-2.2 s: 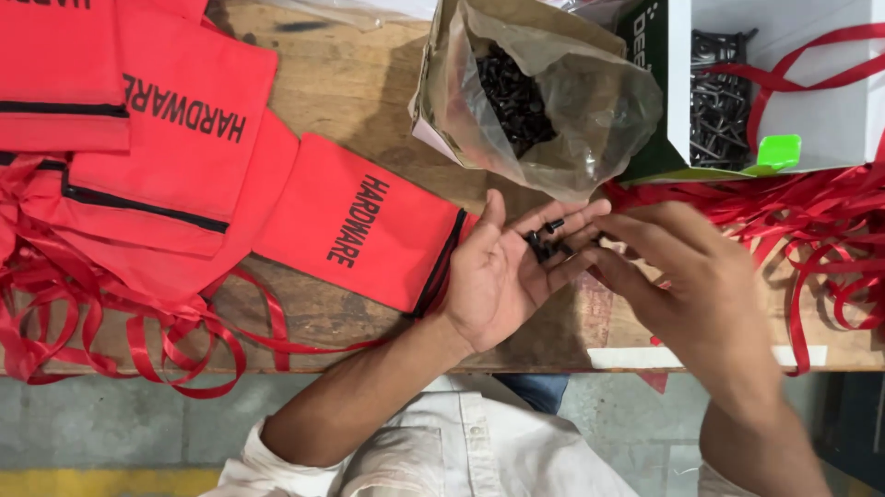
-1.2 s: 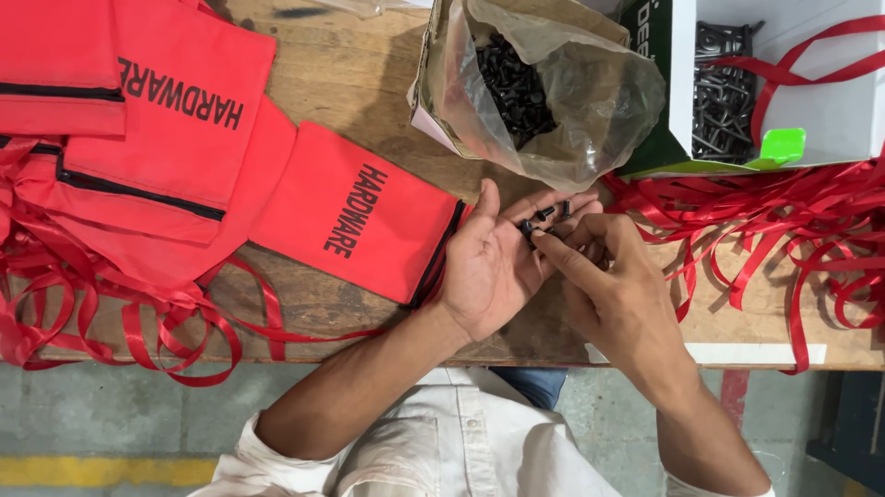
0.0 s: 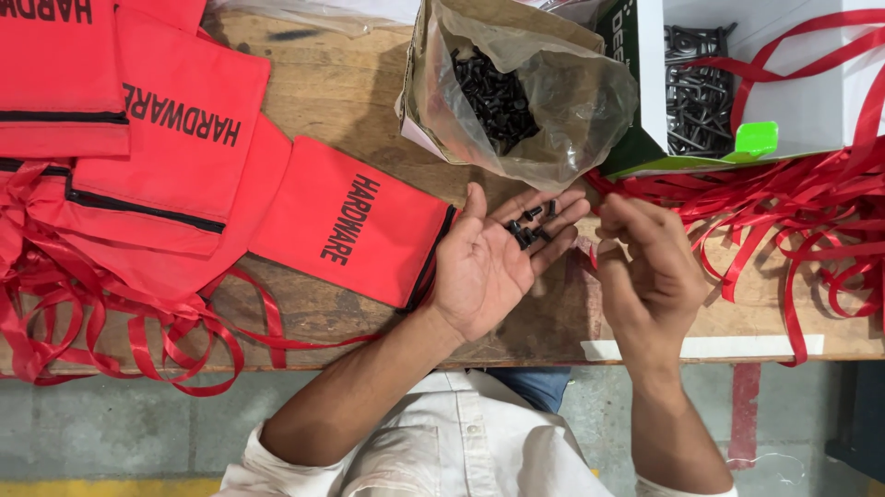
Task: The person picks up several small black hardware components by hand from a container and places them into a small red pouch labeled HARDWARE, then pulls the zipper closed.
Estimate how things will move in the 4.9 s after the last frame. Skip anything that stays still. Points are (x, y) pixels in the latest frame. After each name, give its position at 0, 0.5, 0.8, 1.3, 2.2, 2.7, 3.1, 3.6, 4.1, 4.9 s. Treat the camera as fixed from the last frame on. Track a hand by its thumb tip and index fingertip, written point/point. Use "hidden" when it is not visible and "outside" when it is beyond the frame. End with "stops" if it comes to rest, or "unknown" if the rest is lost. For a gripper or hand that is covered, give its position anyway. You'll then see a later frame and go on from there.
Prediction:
red HARDWARE zipper pouch: (350, 222) (350, 222) (350, 222) (362, 242) (404, 253) (416, 244) (418, 235) (412, 224) (412, 222) (439, 219)
handful of small black screws: (528, 228) (528, 244) (562, 274) (519, 281) (504, 320) (471, 313) hidden hidden hidden hidden
left hand: (466, 184)/(552, 190) (467, 199)/(560, 203) (527, 260)/(581, 227) (445, 286)/(416, 240) (455, 304)/(447, 294) (440, 291)/(433, 289) (411, 269)/(403, 267) (450, 260)/(441, 259) (457, 244)/(446, 244) (473, 259)/(469, 249)
right hand: (600, 248)/(601, 205) (638, 267)/(611, 214) (607, 249)/(557, 228) (580, 250)/(509, 243) (549, 292)/(483, 284) (552, 251)/(453, 269) (564, 239)/(426, 249) (780, 115)/(755, 106) (638, 91)/(638, 70) (502, 286)/(508, 262)

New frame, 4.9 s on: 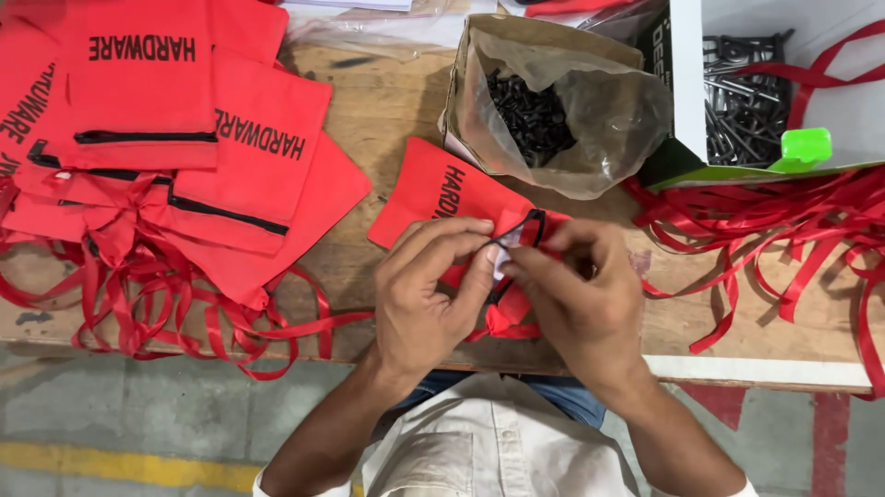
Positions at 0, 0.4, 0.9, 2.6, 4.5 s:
red HARDWARE zipper pouch: (463, 214) (460, 222) (465, 215) (745, 355) hidden
red HARDWARE zipper pouch: (144, 80) (144, 80) (144, 80) hidden (285, 232)
left hand: (486, 247)/(481, 237) (488, 282)/(493, 246) (469, 277)/(496, 239) (428, 284)/(418, 281) (373, 243)/(358, 222)
right hand: (520, 277)/(524, 252) (531, 298)/(527, 272) (495, 325)/(500, 298) (827, 325)/(841, 282) unknown

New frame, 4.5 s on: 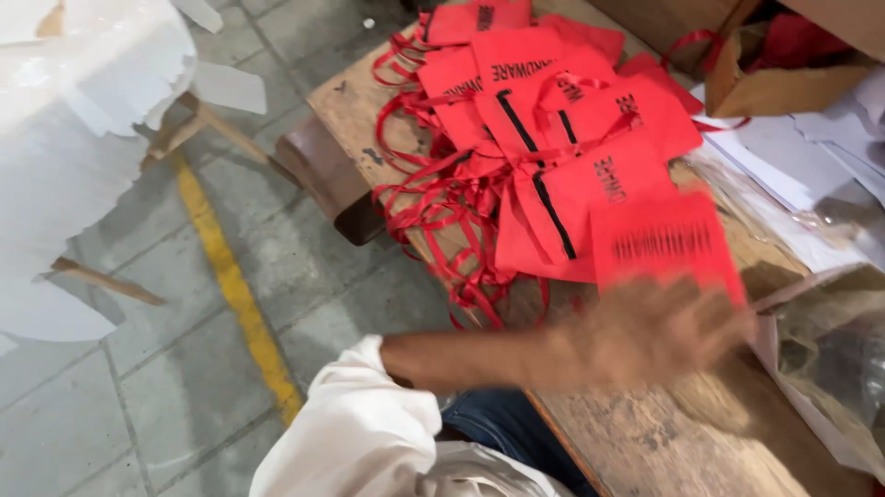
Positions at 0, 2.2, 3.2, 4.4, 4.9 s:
red HARDWARE zipper pouch: (661, 262) (662, 362) (697, 324) hidden hidden
left hand: (705, 326)/(720, 307) (689, 427)/(687, 412) (680, 385)/(684, 374) unknown

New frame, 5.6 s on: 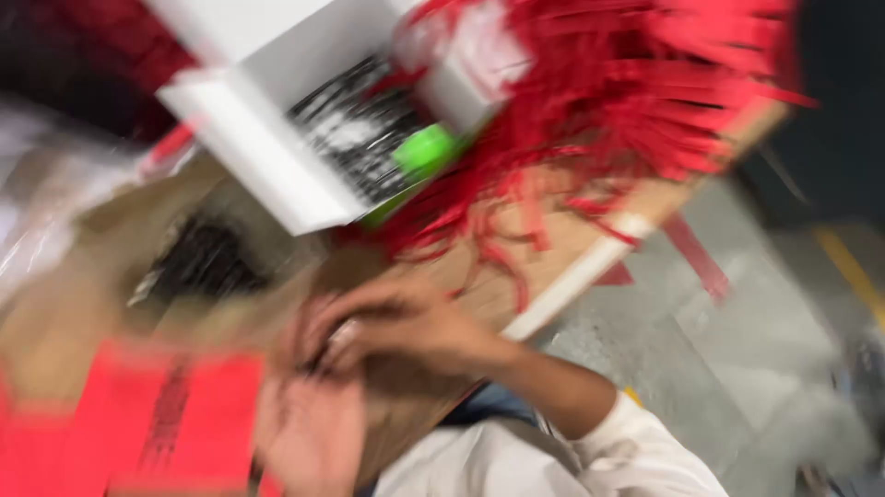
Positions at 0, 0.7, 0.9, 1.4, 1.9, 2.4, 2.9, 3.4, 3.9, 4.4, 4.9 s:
handful of small black screws: (312, 362) (325, 373) (320, 373) (313, 371) (317, 379) (310, 384) (310, 383) (315, 378) (309, 382) (317, 381) (324, 375)
left hand: (267, 367)/(291, 317) (288, 370)/(313, 312) (277, 371)/(312, 310) (252, 371)/(304, 307) (245, 377)/(302, 311) (238, 381)/(298, 314) (244, 379)/(300, 315) (254, 373)/(303, 319) (245, 376)/(299, 317) (246, 379)/(305, 316) (261, 372)/(315, 312)
right hand: (353, 350)/(327, 343) (404, 319)/(382, 305) (403, 314)/(377, 313) (367, 367)/(351, 346) (377, 317)/(349, 302) (331, 337)/(325, 344) (317, 346)/(313, 340) (307, 347)/(302, 340) (386, 311)/(364, 310) (227, 302)/(183, 296) (386, 347)/(341, 350)

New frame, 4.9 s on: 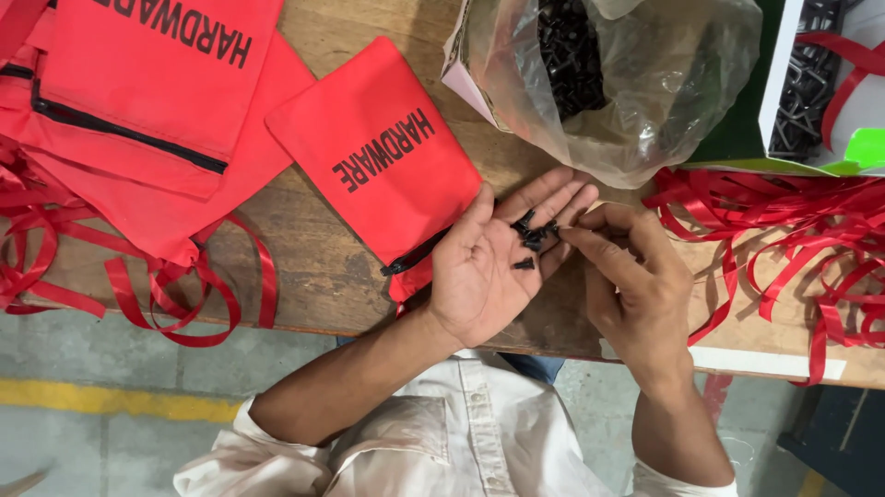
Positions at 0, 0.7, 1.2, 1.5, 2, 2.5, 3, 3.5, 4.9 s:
red HARDWARE zipper pouch: (376, 156) (376, 156) (376, 156) (376, 156) (376, 156) (376, 156) (376, 156) (376, 164) (415, 170)
handful of small black screws: (532, 236) (533, 238) (537, 232) (536, 232) (537, 236) (553, 247) (567, 256) (563, 262) hidden
left hand: (484, 188)/(566, 174) (487, 188)/(569, 174) (485, 183)/(570, 169) (484, 183)/(569, 169) (487, 186)/(572, 172) (584, 266)/(620, 200) (460, 252)/(453, 211) (429, 238)/(421, 230) (425, 209)/(418, 212)
right hand: (596, 257)/(570, 229) (582, 253)/(563, 228) (570, 274)/(544, 252) (566, 270)/(539, 243) (589, 261)/(577, 218) (630, 231)/(571, 202) (689, 244)/(571, 193) (685, 246)/(565, 196) (622, 158)/(435, 151)

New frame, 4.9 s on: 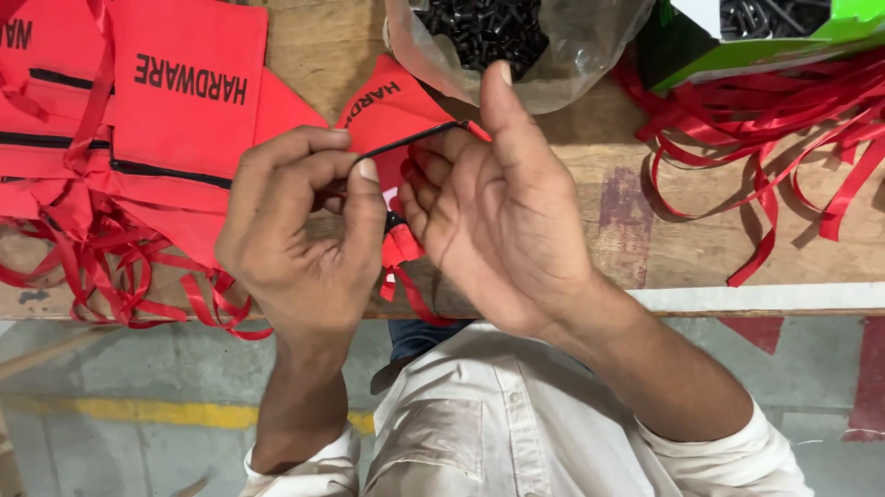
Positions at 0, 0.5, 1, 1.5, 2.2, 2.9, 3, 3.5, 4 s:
red HARDWARE zipper pouch: (401, 145) (392, 156) (383, 175) (386, 159) (386, 160) (419, 170) (420, 168) (415, 161) (421, 159)
left hand: (366, 163)/(358, 166) (352, 165)/(340, 165) (357, 190)/(344, 180) (364, 176)/(350, 170) (332, 175)/(322, 172) (398, 256)/(399, 218) (393, 251)/(397, 218) (432, 262)/(417, 236) (414, 271)/(430, 246)
right hand: (516, 68)/(375, 114) (854, 23)/(798, 16) outside outside (484, 160)/(454, 143) (444, 286)/(425, 250) (446, 278)/(437, 247) (450, 256)/(443, 239) (475, 258)/(459, 235)

